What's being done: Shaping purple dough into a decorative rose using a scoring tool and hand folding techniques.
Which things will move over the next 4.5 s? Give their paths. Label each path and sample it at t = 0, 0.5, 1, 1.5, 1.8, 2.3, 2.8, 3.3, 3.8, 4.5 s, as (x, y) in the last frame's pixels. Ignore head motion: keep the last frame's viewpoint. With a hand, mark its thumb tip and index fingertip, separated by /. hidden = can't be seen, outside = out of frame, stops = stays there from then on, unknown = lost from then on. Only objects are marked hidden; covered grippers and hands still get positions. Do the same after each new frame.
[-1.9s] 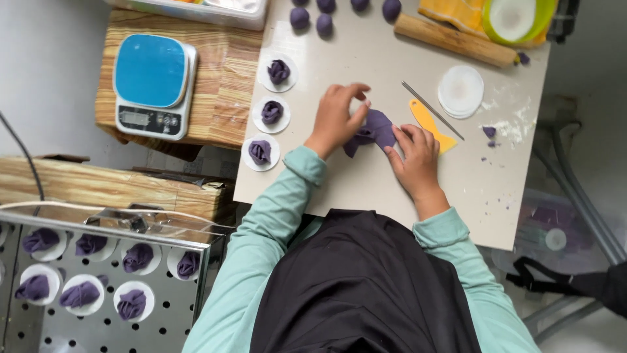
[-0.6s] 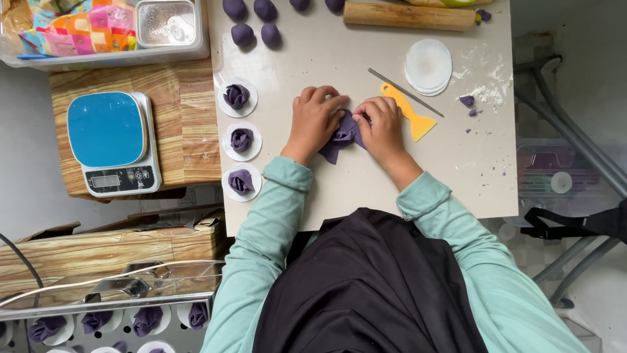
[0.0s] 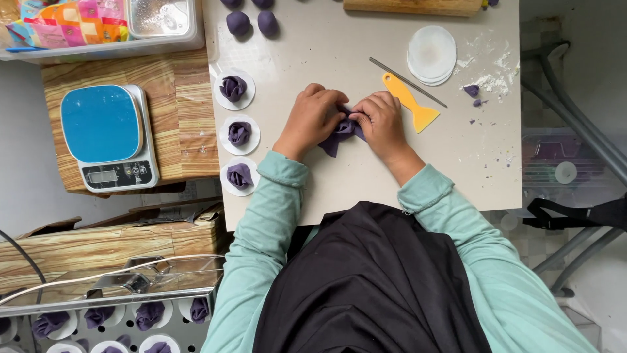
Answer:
left hand: (342, 115)/(343, 106) (334, 118)/(343, 103) (331, 120)/(338, 115) (332, 123)/(339, 115) (329, 121)/(332, 117) (335, 121)/(337, 114) (338, 119)/(335, 117) (329, 124)/(328, 121) (330, 124)/(330, 123) (320, 140)/(320, 129)
right hand: (347, 113)/(355, 113) (349, 119)/(352, 115) (357, 122)/(353, 115) (363, 137)/(347, 120) (365, 131)/(363, 107) (355, 130)/(358, 107) (352, 126)/(355, 108) (351, 125)/(356, 106) (352, 128)/(359, 114) (362, 124)/(364, 121)

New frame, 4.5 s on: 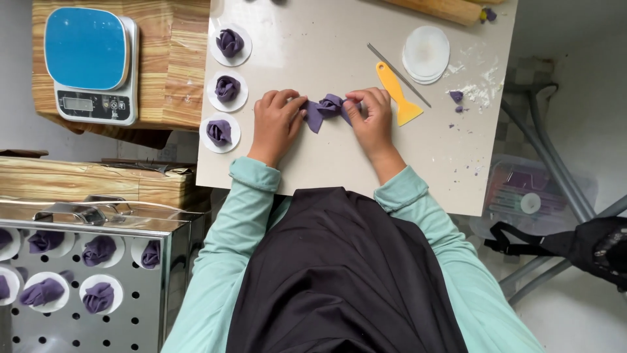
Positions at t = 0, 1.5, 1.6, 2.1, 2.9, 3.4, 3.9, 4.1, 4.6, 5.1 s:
purple dough rose: (329, 107) (321, 111) (319, 112) (317, 111) (322, 107) (326, 104) stops
left hand: (303, 110)/(305, 100) (298, 96)/(307, 94) (301, 96)/(309, 94) (303, 100)/(309, 97) (313, 117)/(311, 115) (310, 113)/(311, 111) (301, 111)/(305, 107) (302, 104)/(308, 105) (297, 104)/(305, 102) (308, 94)/(314, 94)
right hand: (345, 100)/(348, 99) (311, 133)/(317, 122) (310, 132)/(317, 124) (308, 131)/(318, 127) (315, 117)/(323, 116) (318, 114)/(324, 115) (322, 111)/(327, 114) (321, 113)/(327, 114) (324, 116)/(330, 117) (330, 116)/(334, 119)

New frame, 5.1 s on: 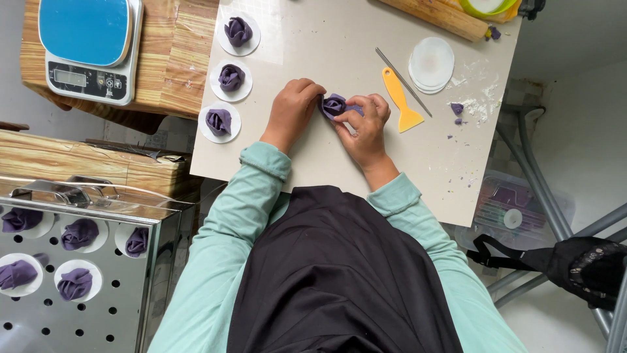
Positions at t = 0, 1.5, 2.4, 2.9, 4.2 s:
right hand: (336, 117)/(340, 121) (339, 111)/(352, 107) (356, 108)/(363, 96) (361, 99)/(362, 100) (355, 98)/(360, 101)

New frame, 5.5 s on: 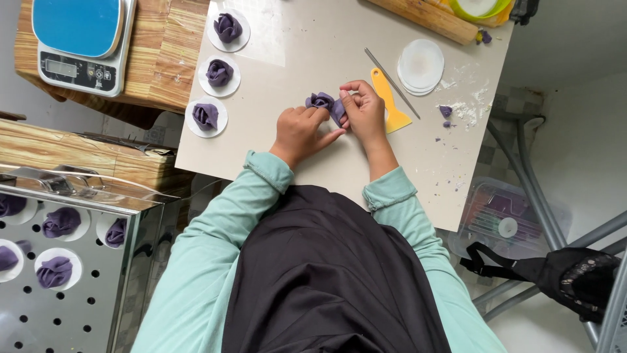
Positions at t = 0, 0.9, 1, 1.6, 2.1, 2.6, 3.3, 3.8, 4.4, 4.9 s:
left hand: (340, 129)/(324, 119) (327, 120)/(318, 124) (325, 119)/(316, 123) (317, 113)/(308, 116) (318, 113)/(308, 95) (317, 115)/(313, 96) (325, 118)/(313, 76) (326, 116)/(307, 74) (324, 119)/(309, 76) (324, 121)/(311, 76)
right hand: (342, 92)/(340, 90) (342, 99)/(336, 98) (342, 101)/(335, 98) (340, 99)/(333, 92) (337, 94)/(331, 93) (339, 100)/(327, 96) (344, 100)/(322, 97) (348, 97)/(326, 94) (340, 93)/(319, 95) (354, 95)/(334, 87)

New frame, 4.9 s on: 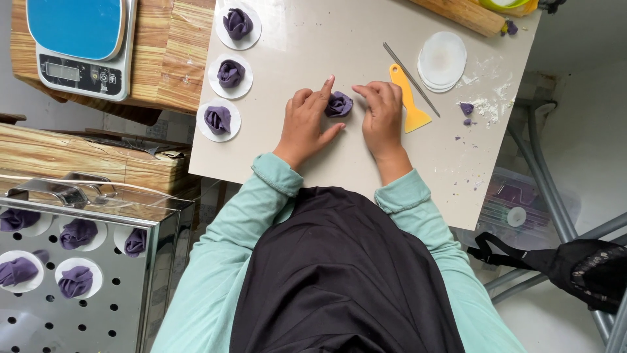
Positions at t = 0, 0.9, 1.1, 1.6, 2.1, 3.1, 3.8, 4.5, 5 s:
purple dough rose: (338, 104) (338, 105) (337, 105) (336, 107) (337, 105) (333, 106) (335, 104) (324, 103) (314, 96)
yellow plastic scraper: (409, 100) (396, 99) (388, 105) (385, 95) (376, 96) (362, 96) (364, 98) (369, 99) (363, 101)
left hand: (342, 123)/(331, 79) (333, 121)/(326, 79) (330, 119)/(325, 80) (330, 120)/(323, 81) (331, 119)/(324, 80) (332, 120)/(327, 99) (339, 125)/(327, 92) (330, 114)/(319, 95) (323, 110)/(303, 86)
right hand: (375, 97)/(354, 89) (388, 102)/(394, 79) (379, 111)/(385, 91) (395, 87)/(409, 74) (384, 87)/(396, 78) (366, 91)/(372, 87) (374, 91)/(384, 79) (379, 96)/(395, 85) (365, 96)/(383, 75)

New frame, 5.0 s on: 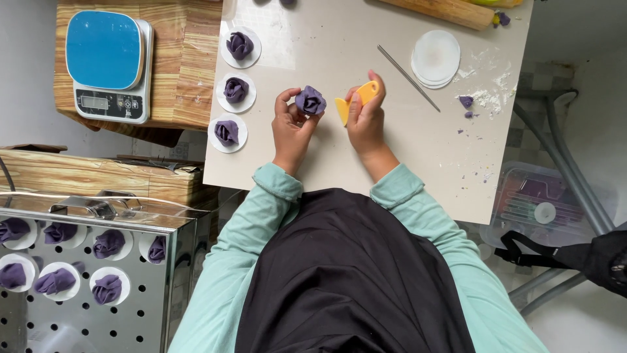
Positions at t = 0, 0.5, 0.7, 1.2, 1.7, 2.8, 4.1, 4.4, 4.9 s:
purple dough rose: (311, 101) (308, 99) (310, 97) (317, 103) (316, 103) (314, 106) (318, 108) (317, 111) (340, 125)
yellow plastic scraper: (357, 101) (359, 106) (395, 120) (414, 125) stops
round white paper liner: hidden hidden hidden hidden (440, 50) (441, 30) hidden (343, 130) (339, 129)
round white paper liner: hidden hidden hidden hidden hidden (440, 33) (416, 37) stops
left hand: (320, 114)/(299, 93) (313, 112)/(297, 87) (317, 112)/(297, 84) (321, 116)/(300, 82) (320, 115)/(307, 88) (326, 118)/(309, 87) (329, 121)/(313, 89) (330, 123)/(314, 93) (346, 139)/(339, 102)
right hand: (357, 96)/(372, 75) (359, 97)/(367, 69) (386, 118)/(387, 98) (429, 67)/(456, 38) (445, 59)/(470, 27) (455, 39)/(470, 22) (440, 84)/(441, 86) (344, 147)/(349, 147) (351, 136)/(353, 117)

